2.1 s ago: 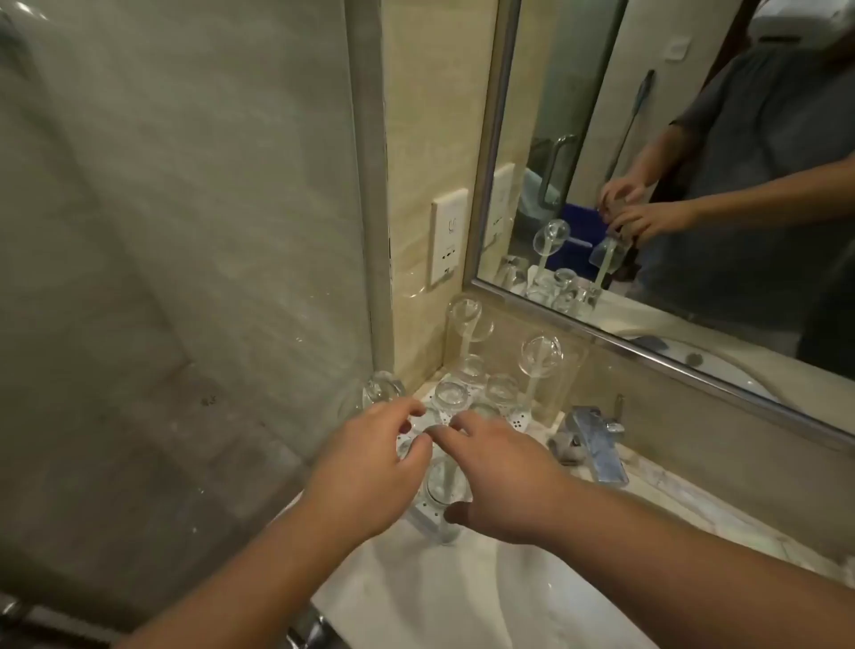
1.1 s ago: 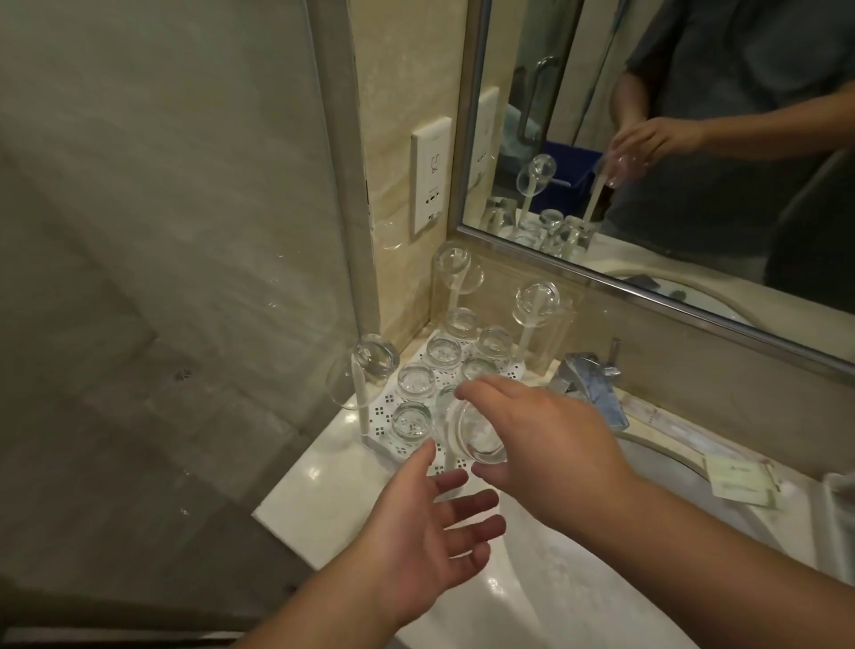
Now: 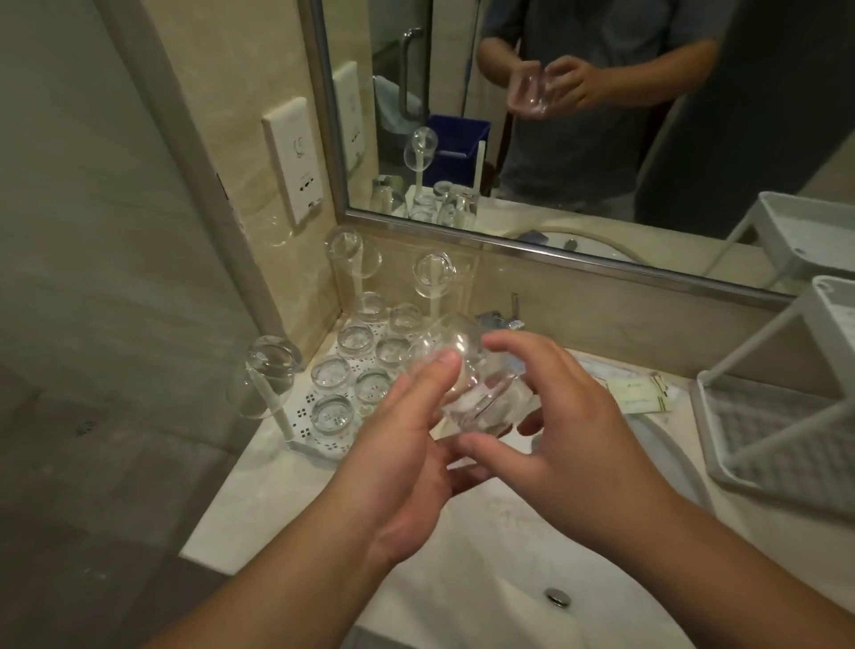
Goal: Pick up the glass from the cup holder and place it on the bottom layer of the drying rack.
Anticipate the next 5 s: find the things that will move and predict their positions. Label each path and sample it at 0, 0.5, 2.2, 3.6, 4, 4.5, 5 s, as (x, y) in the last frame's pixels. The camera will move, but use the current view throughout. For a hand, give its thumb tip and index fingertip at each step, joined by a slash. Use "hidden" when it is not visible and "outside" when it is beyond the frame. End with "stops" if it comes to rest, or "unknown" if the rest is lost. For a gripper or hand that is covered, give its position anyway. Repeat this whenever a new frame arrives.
clear drinking glass: (464, 375) (646, 421) (800, 454) (779, 439) (764, 429) (760, 420) (750, 406)
left hand: (468, 357)/(474, 351) (688, 468)/(617, 376) (796, 533)/(769, 494) (751, 541)/(735, 526) (757, 547)/(755, 526) (756, 552)/(736, 529) (767, 554)/(750, 530)
right hand: (454, 445)/(474, 348) (647, 480)/(683, 376) (775, 467)/(817, 434) (768, 455)/(805, 439) (759, 436)/(760, 448) (744, 444)/(753, 419) (726, 459)/(743, 407)

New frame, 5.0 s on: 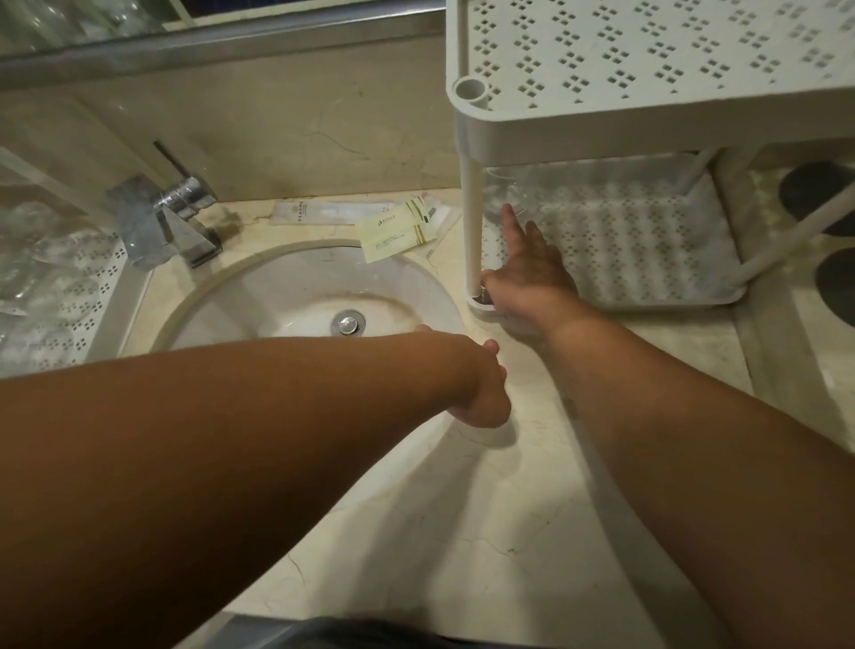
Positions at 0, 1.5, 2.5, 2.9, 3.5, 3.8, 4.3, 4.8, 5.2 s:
left hand: (479, 393)/(499, 363) (425, 425)/(464, 364) outside outside outside outside outside outside outside
right hand: (488, 281)/(507, 205) (514, 313)/(497, 279) outside outside outside outside outside outside outside

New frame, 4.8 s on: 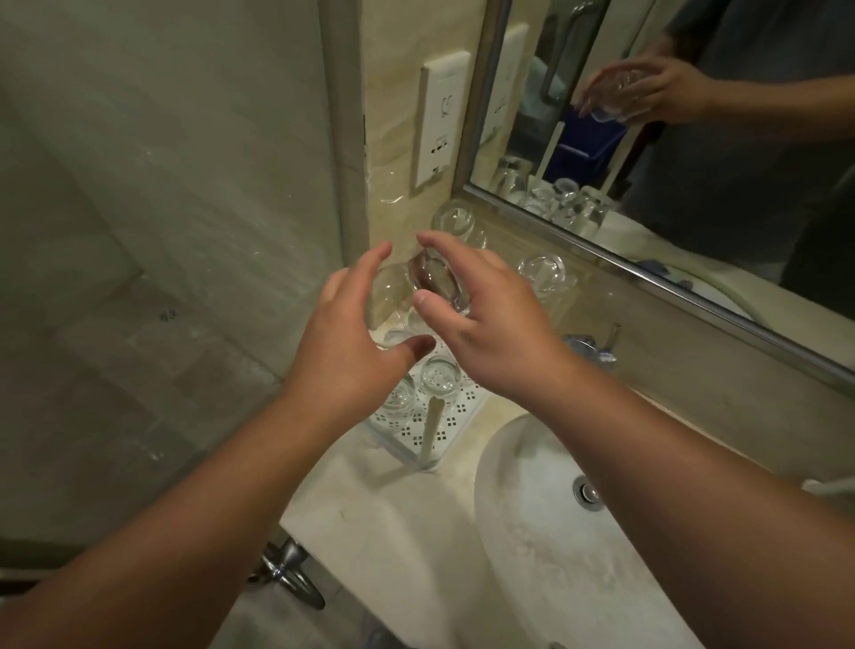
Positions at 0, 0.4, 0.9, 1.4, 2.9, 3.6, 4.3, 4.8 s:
clear drinking glass: (417, 285) (490, 288) (518, 325) (562, 370) outside outside outside outside
left hand: (439, 338)/(393, 240) (459, 304)/(448, 309) (502, 302)/(511, 322) (587, 378)/(554, 334) outside outside outside outside
right hand: (417, 291)/(418, 230) (521, 289)/(529, 235) (541, 358)/(565, 305) (559, 430)/(619, 334) outside outside outside outside

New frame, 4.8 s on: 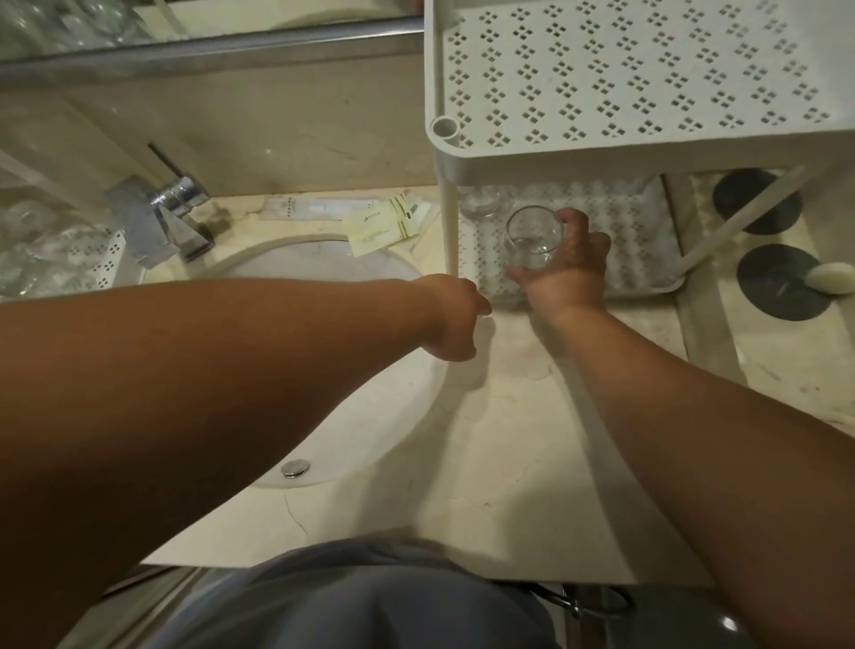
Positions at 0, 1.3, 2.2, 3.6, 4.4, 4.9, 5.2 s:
clear drinking glass: (533, 238) (533, 204) (531, 193) stops
left hand: (474, 342)/(489, 301) (493, 346)/(488, 317) (483, 354)/(486, 329) (8, 309)/outside outside outside outside
right hand: (506, 267)/(549, 214) (513, 239)/(528, 213) (509, 258)/(512, 238) (84, 294)/(36, 216) outside outside outside

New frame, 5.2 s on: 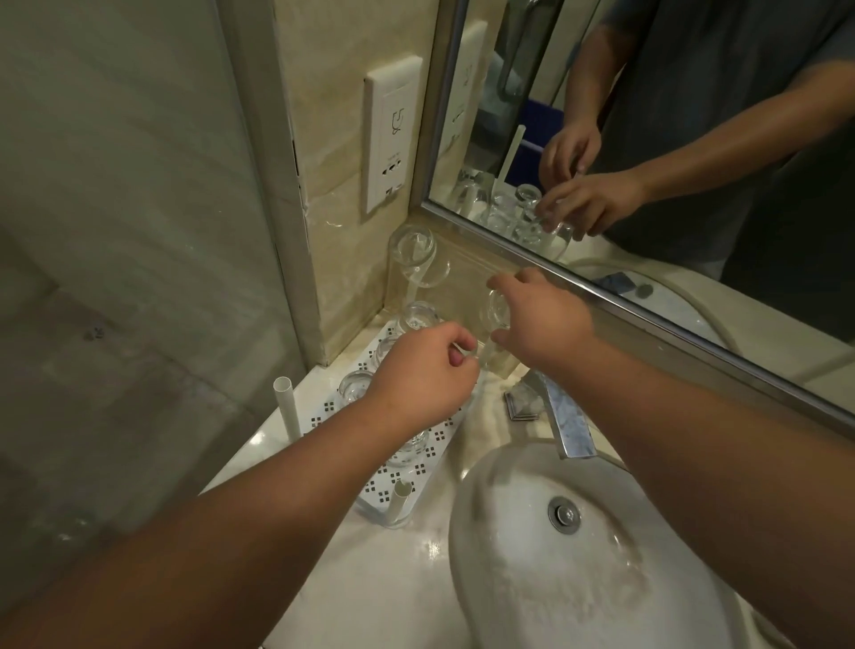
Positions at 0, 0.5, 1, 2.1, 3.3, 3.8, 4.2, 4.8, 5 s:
clear drinking glass: (504, 309) (508, 304) (534, 301) (527, 397) (779, 558) outside outside outside outside
left hand: (468, 355)/(478, 348) (486, 354)/(494, 344) (510, 310)/(508, 347) (585, 377)/(517, 347) (822, 634)/(785, 511) outside outside outside outside
right hand: (494, 333)/(493, 279) (501, 324)/(501, 273) (525, 326)/(539, 265) (501, 481)/(622, 344) (730, 598)/(821, 517) outside outside outside outside

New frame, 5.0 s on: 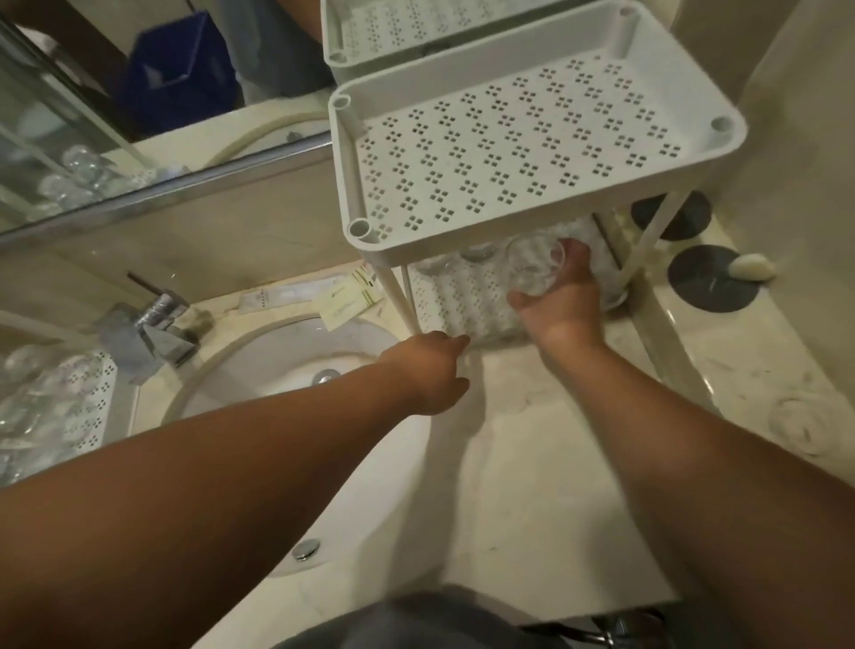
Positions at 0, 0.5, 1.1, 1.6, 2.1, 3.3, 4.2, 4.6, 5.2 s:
clear drinking glass: (534, 265) (536, 258) (536, 248) (532, 242) hidden (439, 268) hidden hidden hidden
left hand: (466, 375)/(464, 330) (475, 348)/(468, 330) (476, 351)/(463, 338) (473, 348)/(458, 347) (472, 349)/(459, 349) (317, 411)/(324, 351) outside outside outside
right hand: (510, 288)/(556, 244) (512, 277)/(557, 238) (510, 254)/(559, 220) (507, 242)/(554, 218) (517, 231)/(537, 217) (362, 378)/(369, 329) outside outside outside

